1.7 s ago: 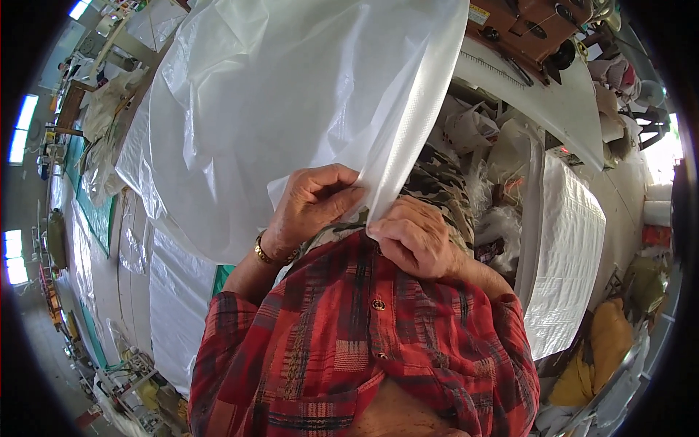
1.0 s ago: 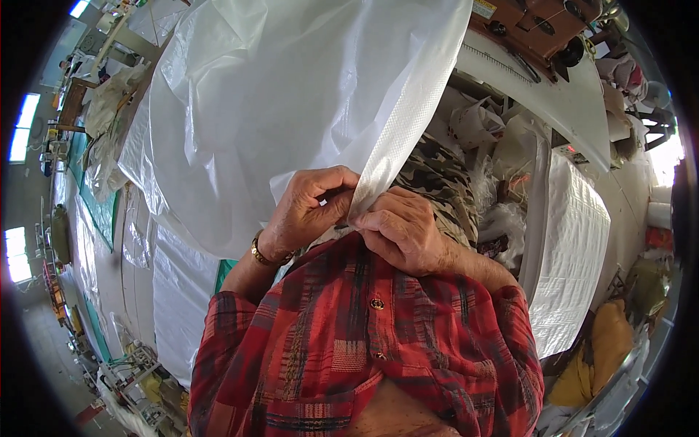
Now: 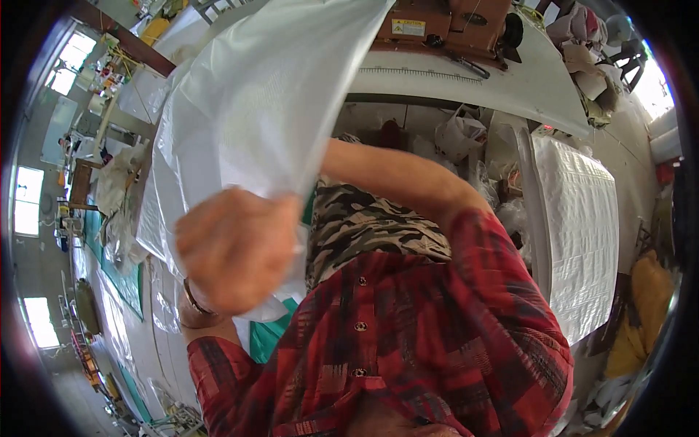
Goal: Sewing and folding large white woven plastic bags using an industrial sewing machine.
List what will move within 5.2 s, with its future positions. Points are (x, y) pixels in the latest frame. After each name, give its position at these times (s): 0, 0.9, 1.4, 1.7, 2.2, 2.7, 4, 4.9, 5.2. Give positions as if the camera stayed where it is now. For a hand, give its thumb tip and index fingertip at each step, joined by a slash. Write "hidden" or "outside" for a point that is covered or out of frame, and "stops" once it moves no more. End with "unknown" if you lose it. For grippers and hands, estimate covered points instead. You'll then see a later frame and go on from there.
large white woven plastic bag: (257, 137) (276, 173) (276, 182) (277, 185) (271, 183) (267, 186) (280, 95) (278, 86) (267, 116)
left hand: (282, 210)/(286, 207) (346, 217)/(345, 216) (351, 216)/(354, 221) (351, 220)/(354, 225) (344, 215)/(338, 192) (348, 212)/(344, 188) (368, 169)/(369, 155) (387, 71)/(373, 50) (313, 183)/(303, 174)
right hand: (263, 126)/(269, 99) (342, 200)/(333, 194) (369, 188)/(357, 184) (367, 196)/(359, 195) (359, 201)/(349, 197) (355, 177)/(350, 167) (376, 46)/(378, 55) (385, 39)/(380, 48) (383, 38)/(379, 53)

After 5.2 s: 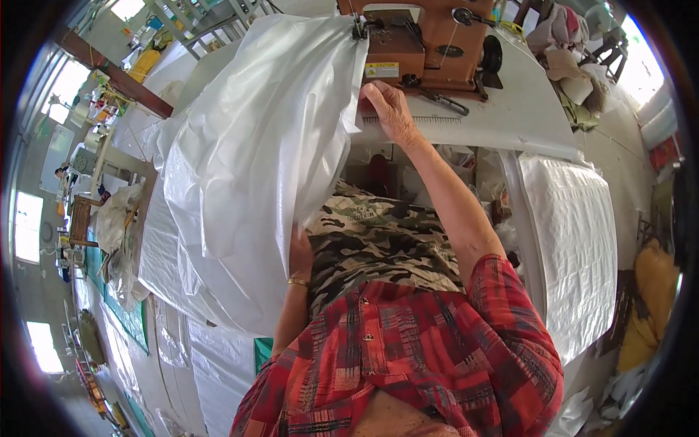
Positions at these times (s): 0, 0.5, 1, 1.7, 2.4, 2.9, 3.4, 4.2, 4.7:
large white woven plastic bag: (257, 169) (255, 171) (262, 165) (259, 163) (255, 175) (252, 172) (248, 173) (250, 176) (275, 169)
left hand: (306, 229)/(296, 221) (296, 279)/(300, 275) (342, 212)/(330, 196) (320, 167)/(315, 170) (330, 169)/(333, 166) (343, 140)/(339, 145) (342, 128)/(345, 127) (335, 110)/(342, 111) (342, 65)/(336, 73)
right hand: (363, 87)/(361, 101) (374, 114)/(366, 127) (324, 240)/(328, 231) (344, 179)/(349, 180) (331, 203)/(342, 197) (330, 212)/(337, 206) (358, 129)/(361, 116) (351, 130)/(343, 112) (300, 127)/(296, 116)

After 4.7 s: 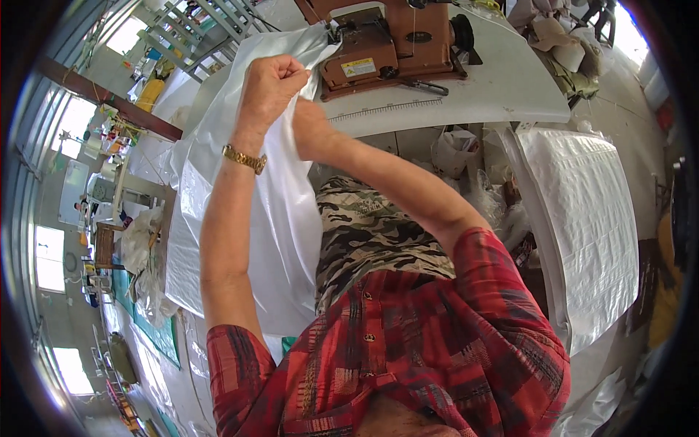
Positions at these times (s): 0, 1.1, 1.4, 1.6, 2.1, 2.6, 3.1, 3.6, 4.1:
large white woven plastic bag: (268, 175) (258, 184) (256, 184) (258, 186) (256, 191) (255, 186) (258, 153) (254, 150) (254, 147)
left hand: (306, 72)/(303, 80) (341, 133)/(341, 137) (352, 144)/(341, 139) (346, 135)/(323, 113) (329, 134)/(317, 114) (331, 130)/(326, 111) (340, 121)/(339, 118) (333, 82)/(332, 82) (339, 104)/(337, 101)
right hand: (286, 134)/(281, 125) (349, 123)/(336, 123) (350, 125)/(340, 124) (344, 125)/(336, 124) (331, 111)/(326, 105) (327, 99)/(326, 95) (339, 72)/(329, 62) (343, 72)/(330, 58) (348, 68)/(334, 56)

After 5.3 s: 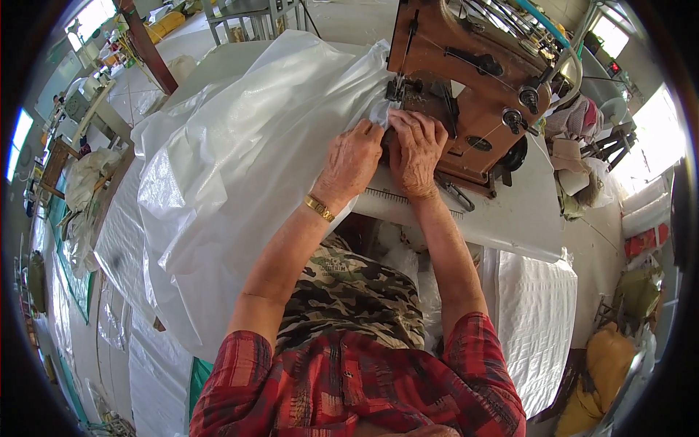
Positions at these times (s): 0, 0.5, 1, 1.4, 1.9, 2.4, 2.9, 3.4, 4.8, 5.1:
large white woven plastic bag: (251, 164) (249, 163) (248, 164) (255, 176) (248, 173) (250, 168) (236, 185) (241, 181) (249, 188) (252, 193)
left hand: (375, 144)/(376, 138) (377, 140)/(377, 132) (377, 132)/(377, 126) (318, 82)/(312, 69) (300, 116)/(293, 114) (303, 114)/(295, 116) (303, 114)/(299, 115) (300, 113)/(299, 115) (301, 195)/(300, 178) (335, 327)/(339, 316)
right hand: (396, 138)/(393, 116) (394, 137)/(393, 114) (393, 132)/(393, 111) (398, 132)/(398, 117) (394, 132)/(398, 119) outside outside outside (345, 238)/(354, 223) (273, 247)/(273, 246)

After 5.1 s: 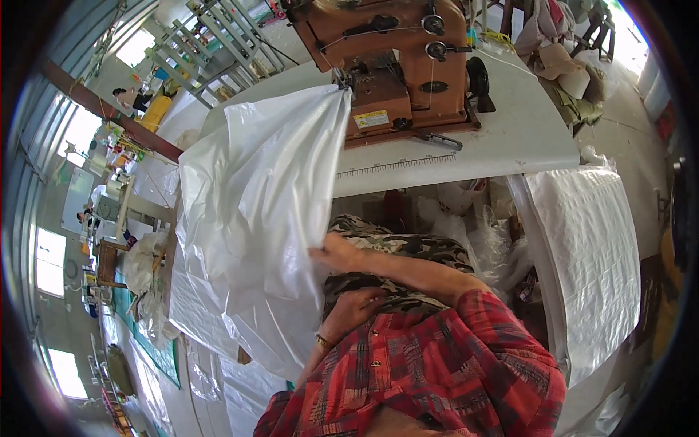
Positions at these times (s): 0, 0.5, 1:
large white woven plastic bag: (262, 213) (233, 259) (169, 269)
left hand: (383, 305)/(384, 294) (231, 327)/(217, 331) unknown
right hand: (306, 253)/(308, 253) (233, 249)/(230, 221) (288, 231)/(292, 229)

